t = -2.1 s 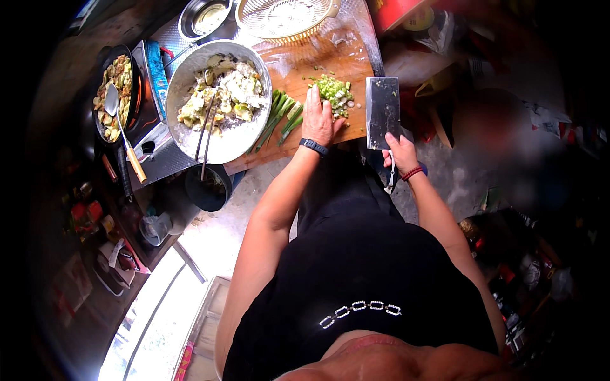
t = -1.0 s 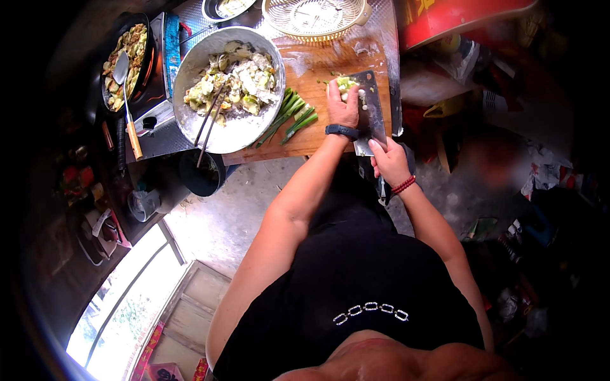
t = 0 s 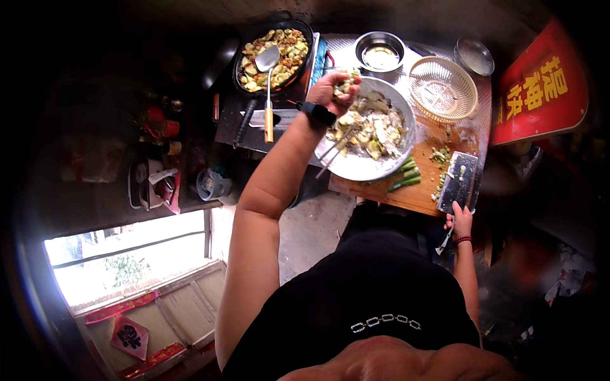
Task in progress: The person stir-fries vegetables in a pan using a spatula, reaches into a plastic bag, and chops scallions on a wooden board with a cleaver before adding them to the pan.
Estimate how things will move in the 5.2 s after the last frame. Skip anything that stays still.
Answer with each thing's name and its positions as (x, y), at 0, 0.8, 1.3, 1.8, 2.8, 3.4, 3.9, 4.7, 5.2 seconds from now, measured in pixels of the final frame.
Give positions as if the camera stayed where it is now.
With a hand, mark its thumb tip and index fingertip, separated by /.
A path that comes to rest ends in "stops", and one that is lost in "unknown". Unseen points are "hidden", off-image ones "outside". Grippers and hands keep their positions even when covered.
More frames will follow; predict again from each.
metal cleaver: (458, 185) (444, 160) stops
metal spatula with wooden handle: (269, 93) (269, 93) (270, 84) (299, 73) (312, 65) (308, 68) (300, 74) (286, 75) (280, 70)
handful of chopped scallions: (345, 86) (243, 30) (247, 28) (246, 37) (258, 46) (251, 49) hidden hidden hidden
left hand: (345, 74)/(348, 73) (239, 29)/(240, 25) (239, 25)/(236, 17) (239, 31)/(242, 28) (252, 39)/(255, 38) (248, 55)/(252, 51) (253, 49)/(256, 48) (261, 123)/(261, 127) (261, 121)/(263, 125)
right hand: (455, 202)/(453, 206) (433, 190)/(442, 181) (279, 120)/(279, 123) (321, 117)/(322, 111) (330, 114)/(331, 108) (329, 119)/(330, 108) (330, 115)/(328, 97) (310, 99)/(297, 85) (303, 92)/(291, 79)

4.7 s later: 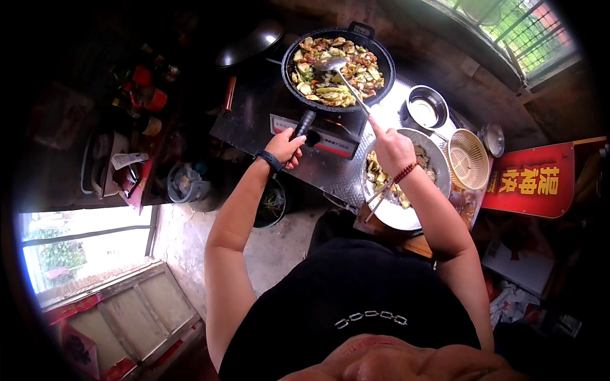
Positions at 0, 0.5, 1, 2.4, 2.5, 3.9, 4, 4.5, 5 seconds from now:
metal spatula with wooden handle: (357, 98) (350, 88) (358, 79) (364, 134) (366, 134) (368, 118) (363, 119) (371, 118) (372, 108)
right hand: (384, 139)/(374, 117) (376, 128)/(366, 107) (381, 117)/(371, 98) (392, 185)/(383, 156) (391, 186)/(383, 158) (386, 171)/(381, 150) (383, 170)/(377, 148) (385, 165)/(382, 140) (374, 151)/(375, 127)

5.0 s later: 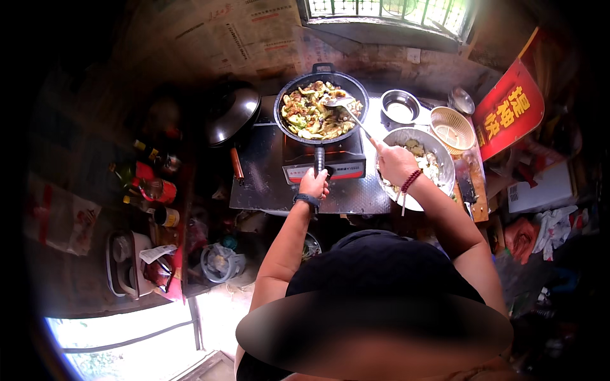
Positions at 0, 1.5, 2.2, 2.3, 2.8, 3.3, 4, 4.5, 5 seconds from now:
metal spatula with wooden handle: (362, 127) (345, 124) (354, 136) (356, 131) (345, 136) (349, 129) (375, 127) (371, 129) (373, 124)
left hand: (326, 170)/(324, 176) (327, 169)/(326, 175) (326, 170)/(325, 176) (325, 171)/(323, 177) (326, 171)/(324, 176) (320, 170)/(322, 178) (314, 221)/(306, 213) (313, 224)/(305, 218) (303, 225)/(300, 222)
right hand: (382, 156)/(374, 138) (378, 151)/(364, 135) (390, 167)/(377, 151) (394, 166)/(382, 148) (379, 170)/(365, 152) (379, 161)/(370, 141) (419, 168)/(415, 151) (418, 148)/(404, 133) (422, 150)/(410, 132)

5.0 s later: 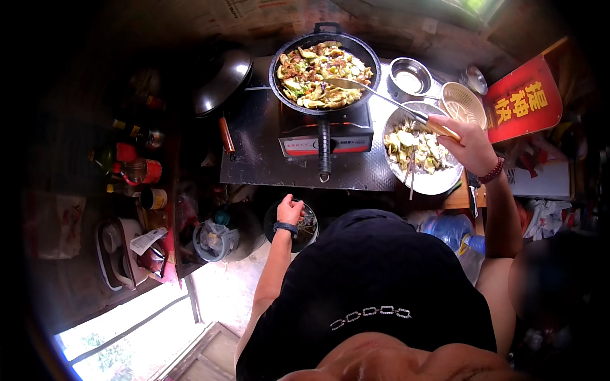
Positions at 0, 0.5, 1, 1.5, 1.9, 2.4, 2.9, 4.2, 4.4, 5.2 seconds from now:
metal spatula with wooden handle: (391, 102) (388, 112) (394, 111) (397, 113) (396, 88) (277, 137) (242, 156) (321, 141) (329, 150) (371, 136)
slice of fried vegetable: hidden hidden hidden hidden hidden hidden hidden (358, 295) (372, 301) hidden
left hand: (301, 201)/(297, 197) (287, 121)/(282, 118) (315, 104)/(316, 101) (310, 93)/(312, 92) (338, 110)/(335, 117) (298, 174)/(302, 178) (267, 205)/(271, 201) (311, 192)/(313, 191) (317, 193)/(322, 195) (368, 153)/(371, 163)
right hand: (444, 138)/(433, 117) (425, 148)/(419, 128) (421, 156)/(416, 137) (420, 158)/(416, 139) (419, 146)/(411, 137) (336, 112)/(341, 111) (322, 99)/(321, 99) (426, 252)/(413, 264) (418, 182)/(413, 193) (415, 190)/(410, 198)

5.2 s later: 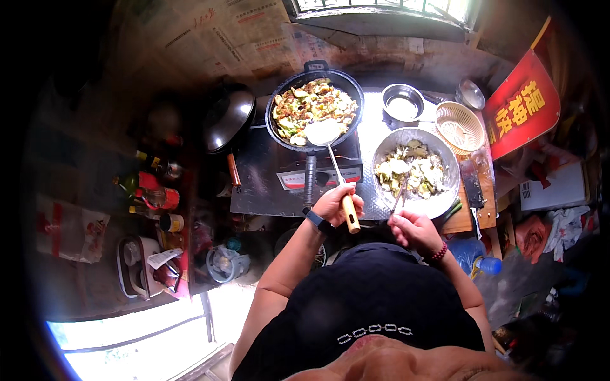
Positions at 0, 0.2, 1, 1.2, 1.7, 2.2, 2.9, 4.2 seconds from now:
metal cleaver: (472, 188) (472, 188) (472, 188) (472, 188) (472, 188) (472, 188) (473, 187) (481, 204)
metal spatula with wooden handle: (336, 170) (343, 168) (356, 145) (350, 131) (330, 143) (336, 156) stops
bunch of green scallion stalks: (452, 211) (452, 211) (452, 211) (452, 211) (452, 211) (452, 211) (452, 211) (432, 203)
left hand: (350, 184)/(354, 193) (358, 180)/(365, 190) (180, 371)/(175, 349) outside/(176, 370) (171, 373)/(189, 366) (249, 236)/(284, 236) (429, 246)/(428, 257) (439, 210)/(432, 201)
right hand: (394, 217)/(390, 225) (379, 203)/(368, 209) (399, 176)/(390, 157) (394, 169)/(377, 152) (371, 173)/(357, 158) (379, 194)/(389, 179) (474, 214)/(479, 204) (492, 220)/(490, 217)

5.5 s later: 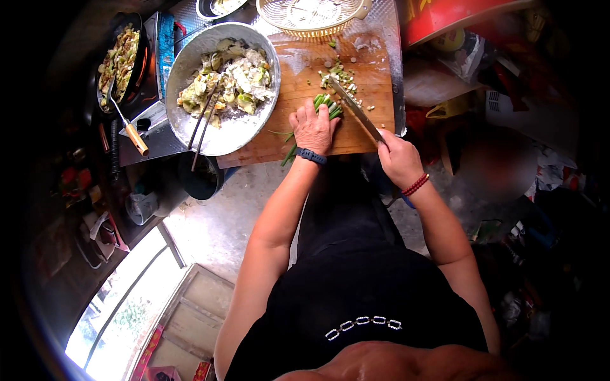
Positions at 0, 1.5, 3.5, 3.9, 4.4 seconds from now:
metal cleaver: (356, 110) (333, 104) (332, 88) (339, 110) (328, 91)
bunch of green scallion stalks: (316, 116) (312, 127) (320, 114) (326, 111) (331, 106)
left hand: (336, 120)/(321, 107) (333, 120)/(336, 110) (337, 120)/(334, 117) (334, 123)/(332, 118) (334, 119)/(336, 112)
right hand: (382, 142)/(379, 132) (363, 142)/(366, 142) (351, 118)/(357, 122) (360, 146)/(367, 150) (351, 126)/(356, 128)

